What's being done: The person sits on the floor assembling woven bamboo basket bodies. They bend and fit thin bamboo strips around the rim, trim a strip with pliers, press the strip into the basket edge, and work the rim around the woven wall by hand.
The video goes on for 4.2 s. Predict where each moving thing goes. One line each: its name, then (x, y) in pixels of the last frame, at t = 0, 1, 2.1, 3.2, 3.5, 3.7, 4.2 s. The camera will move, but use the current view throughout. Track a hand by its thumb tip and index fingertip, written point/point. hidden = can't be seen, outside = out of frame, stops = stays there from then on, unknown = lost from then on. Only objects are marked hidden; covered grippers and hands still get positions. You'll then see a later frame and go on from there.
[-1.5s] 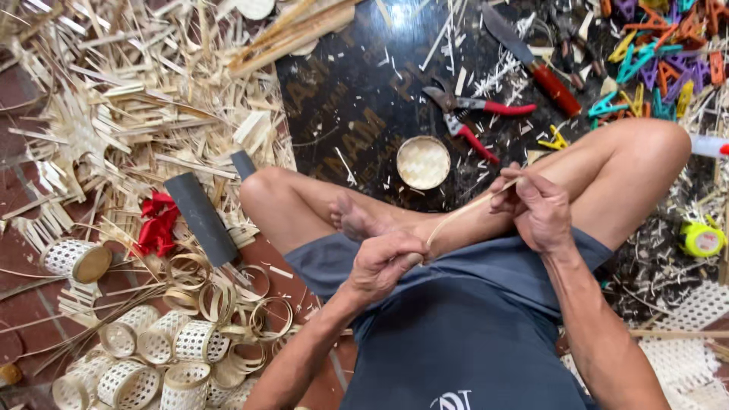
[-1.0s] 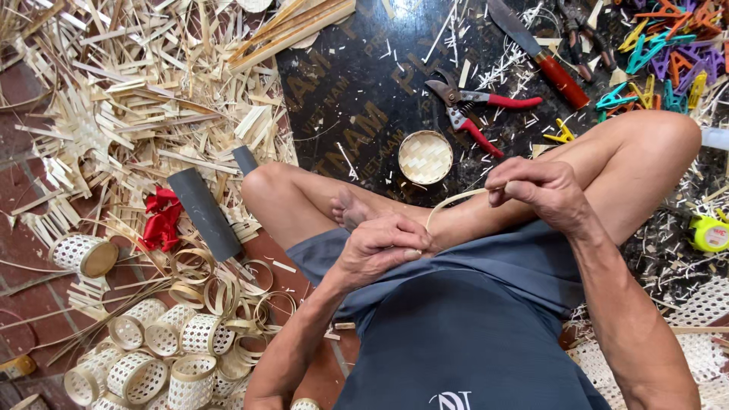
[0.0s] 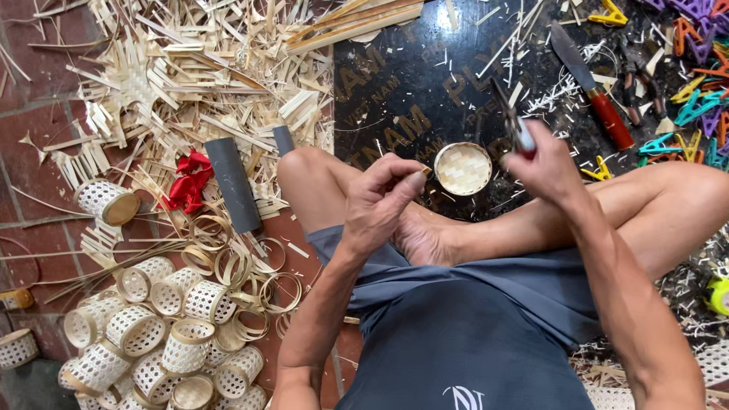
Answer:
red-handled pruning shears: (518, 131) (518, 124) (481, 98) stops
long narrow gray pipe: (284, 140) (284, 140) (359, 219) (372, 215) (357, 201) (353, 170) (321, 102)
golden bamboo strip: hidden hidden outside (347, 45) (347, 26) (394, 86) (443, 142)
left hand: (420, 180)/(424, 173) (260, 120)/(258, 118) (331, 179)/(345, 171) (357, 184)/(369, 176) (350, 164)/(352, 151) (361, 150)/(337, 127) (372, 73)/(369, 57)
right hand: (502, 161)/(514, 129) (511, 147)/(534, 104) (417, 7)/(431, 9) (377, 48)/(392, 42) (381, 65)/(383, 69) (408, 105)/(398, 111) (457, 166)/(442, 172)

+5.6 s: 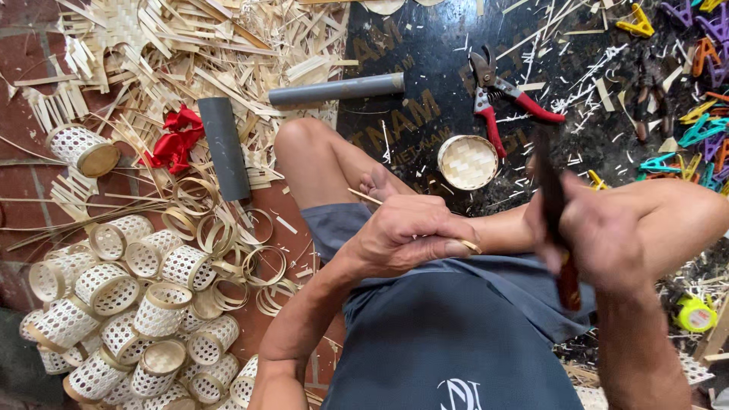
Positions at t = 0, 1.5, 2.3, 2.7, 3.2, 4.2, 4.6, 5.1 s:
red-handled knife: (556, 216) (496, 321) (451, 294) (460, 248) (498, 174) (468, 76) (531, 20) (603, 88)
golden bamboo strip: (410, 220) (398, 219) (405, 249) (404, 213) (400, 186) (343, 135) (363, 105) (548, 84)
left hand: (460, 253)/(469, 238) (467, 304)/(469, 291) (427, 280)/(418, 235) (373, 263)/(366, 251) (326, 242)/(349, 245) (329, 193)/(347, 192) (339, 170)/(349, 162) (424, 141)/(419, 149)
right hand: (578, 207)/(535, 187) (525, 340)/(482, 300) (451, 283)/(411, 255) (464, 209)/(457, 248) (501, 126)/(487, 145) outside (523, 33)/(542, 7) (566, 51)/(554, 58)

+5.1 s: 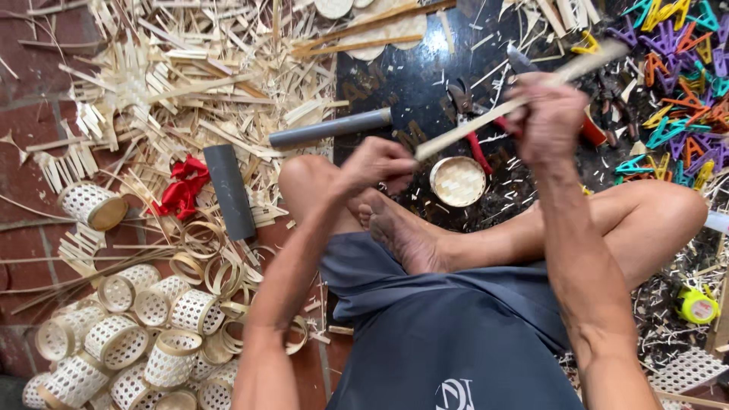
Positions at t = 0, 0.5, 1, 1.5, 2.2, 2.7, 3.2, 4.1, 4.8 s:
long narrow gray pipe: (330, 128) (337, 104) (432, 138) (442, 197) (457, 183) (485, 253) (508, 221) (478, 265) (346, 142)
golden bamboo strip: (518, 102) (572, 120) (564, 187) (531, 259) (447, 207) (477, 269) (474, 223) (465, 273) (375, 178)
left hand: (415, 163)/(412, 171) (357, 112)/(341, 90) (412, 164)/(436, 160) (405, 212)/(456, 212) (439, 197)/(441, 159) (442, 245)/(498, 278) (475, 242)/(484, 213) (451, 256)/(467, 274) (327, 150)/(329, 161)
right hand: (528, 74)/(519, 81) (614, 118)/(595, 107) (612, 196)/(590, 178) (688, 286)/(647, 256) (446, 300)/(455, 261) (556, 242)/(539, 226) (473, 207)/(478, 181) (474, 276)/(483, 231) (394, 184)/(396, 169)

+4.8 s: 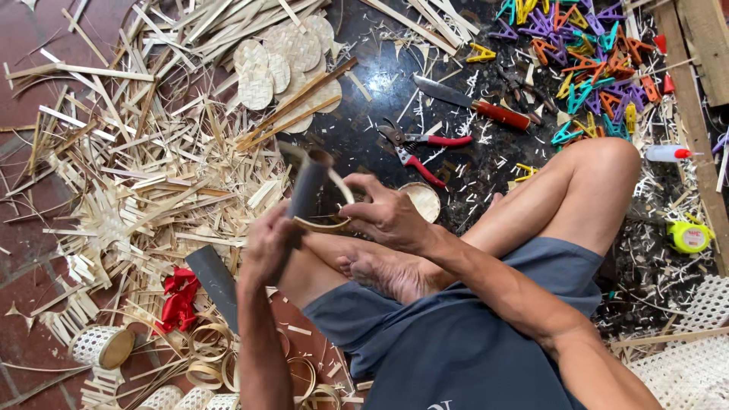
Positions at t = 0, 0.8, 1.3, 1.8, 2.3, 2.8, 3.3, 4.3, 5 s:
red-handled knife: (473, 105) (473, 105) (469, 99) (496, 282) (493, 293) (503, 320) (523, 327) (471, 278) (479, 158)
long narrow gray pipe: (303, 199) (259, 220) stops
golden bamboo strip: (330, 222) (335, 201) (406, 217) (434, 265) (439, 277) (456, 303) (476, 297) (524, 311) (319, 123)
thin curved bamboo sliver: hidden hidden hidden hidden hidden hidden hidden (557, 296) (336, 151)
left hand: (286, 212)/(294, 221) (335, 206)/(329, 188) (397, 231)/(397, 203) (426, 276)/(432, 250) (427, 288)/(434, 261) (444, 314)/(448, 290) (435, 275)/(435, 252) (419, 238)/(416, 230) (321, 110)/(318, 117)
right hand: (350, 221)/(345, 208) (402, 148)/(397, 135) (460, 104)/(464, 60) (512, 285)/(462, 259) (514, 300)/(463, 273) (533, 331)/(468, 292) (542, 340)/(489, 285) (477, 268)/(442, 249) (430, 125)/(422, 91)

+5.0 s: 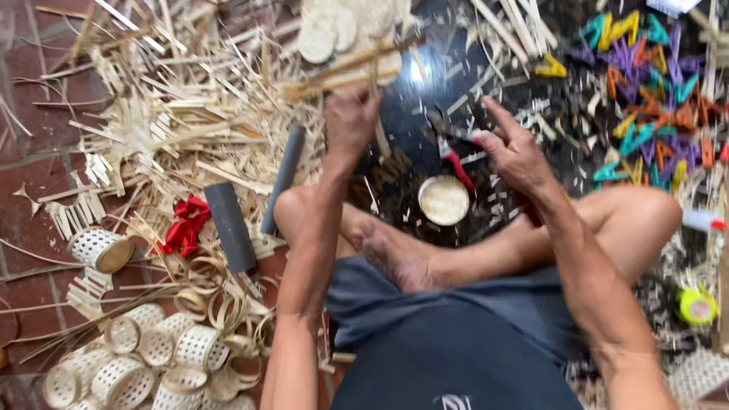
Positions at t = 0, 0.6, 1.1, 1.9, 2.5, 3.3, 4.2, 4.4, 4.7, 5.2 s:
red-handled pruning shears: (449, 139) (449, 139) (451, 151) (474, 242) (461, 263) (496, 150) stops
red-handled knife: (518, 182) (539, 127) stops
dark metal pliers: (579, 123) (579, 123) (579, 123) (579, 123) (579, 123) (579, 123) (579, 123) (576, 124) (590, 113) (471, 223)
golden bamboo strip: (375, 102) (424, 108) (431, 157) (352, 200) (350, 193) (378, 205) (377, 246) (381, 242) (416, 213) (395, 220)
thin curved bamboo sliver: (382, 134) (357, 110) stops
left hand: (381, 90)/(375, 96) (385, 118)/(383, 110) (425, 162)/(425, 151) (409, 220)/(409, 212) (404, 228)/(400, 224) (334, 251)/(342, 247) (388, 290)/(387, 289) (389, 261)/(393, 256) (410, 220)/(416, 208) (431, 213)/(432, 205)
right hand: (481, 136)/(484, 99) (478, 99)/(465, 103) (444, 166)/(465, 123) (481, 250)/(468, 200) (473, 268)/(453, 219) (491, 164)/(504, 131) (497, 177)/(490, 175) (570, 137)/(589, 124) (581, 116)/(584, 100) (477, 238)/(482, 224)

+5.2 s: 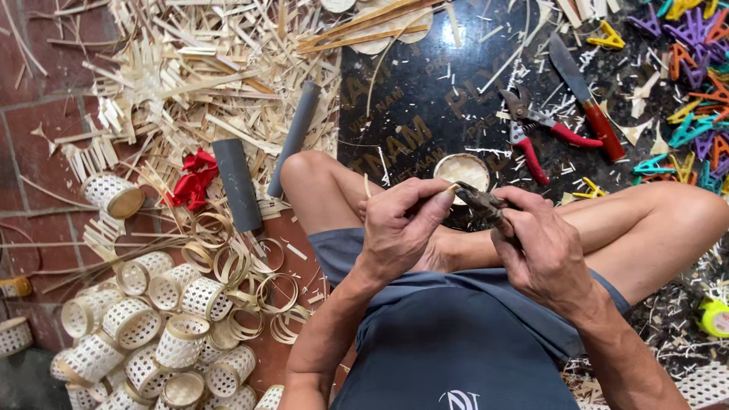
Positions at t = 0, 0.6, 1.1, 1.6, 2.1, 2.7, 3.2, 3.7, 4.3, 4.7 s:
dark metal pliers: (490, 211) (481, 248) (478, 254) (545, 216) (496, 201) (482, 235) (471, 241) (470, 246) (468, 242) (550, 140)
golden bamboo strip: (404, 199) (395, 212) (389, 221) (446, 210) (337, 173) (368, 206) (364, 210) (376, 212) (367, 214) (395, 206)
left hand: (446, 196)/(449, 187) (442, 236)/(436, 231) (447, 243)/(437, 238) (348, 235)/(353, 230) (321, 172)/(341, 156) (438, 229)/(439, 215) (429, 231)/(432, 218) (430, 236)/(433, 227) (429, 237)/(427, 231) (390, 212)/(402, 200)
right hand: (495, 228)/(503, 214) (483, 273)/(490, 278) (473, 271)/(490, 271) (539, 240)/(522, 231) (487, 225)/(491, 208) (476, 249)/(496, 245) (466, 261)/(482, 250) (469, 271)/(479, 275) (466, 264)/(482, 264) (538, 149)/(552, 143)

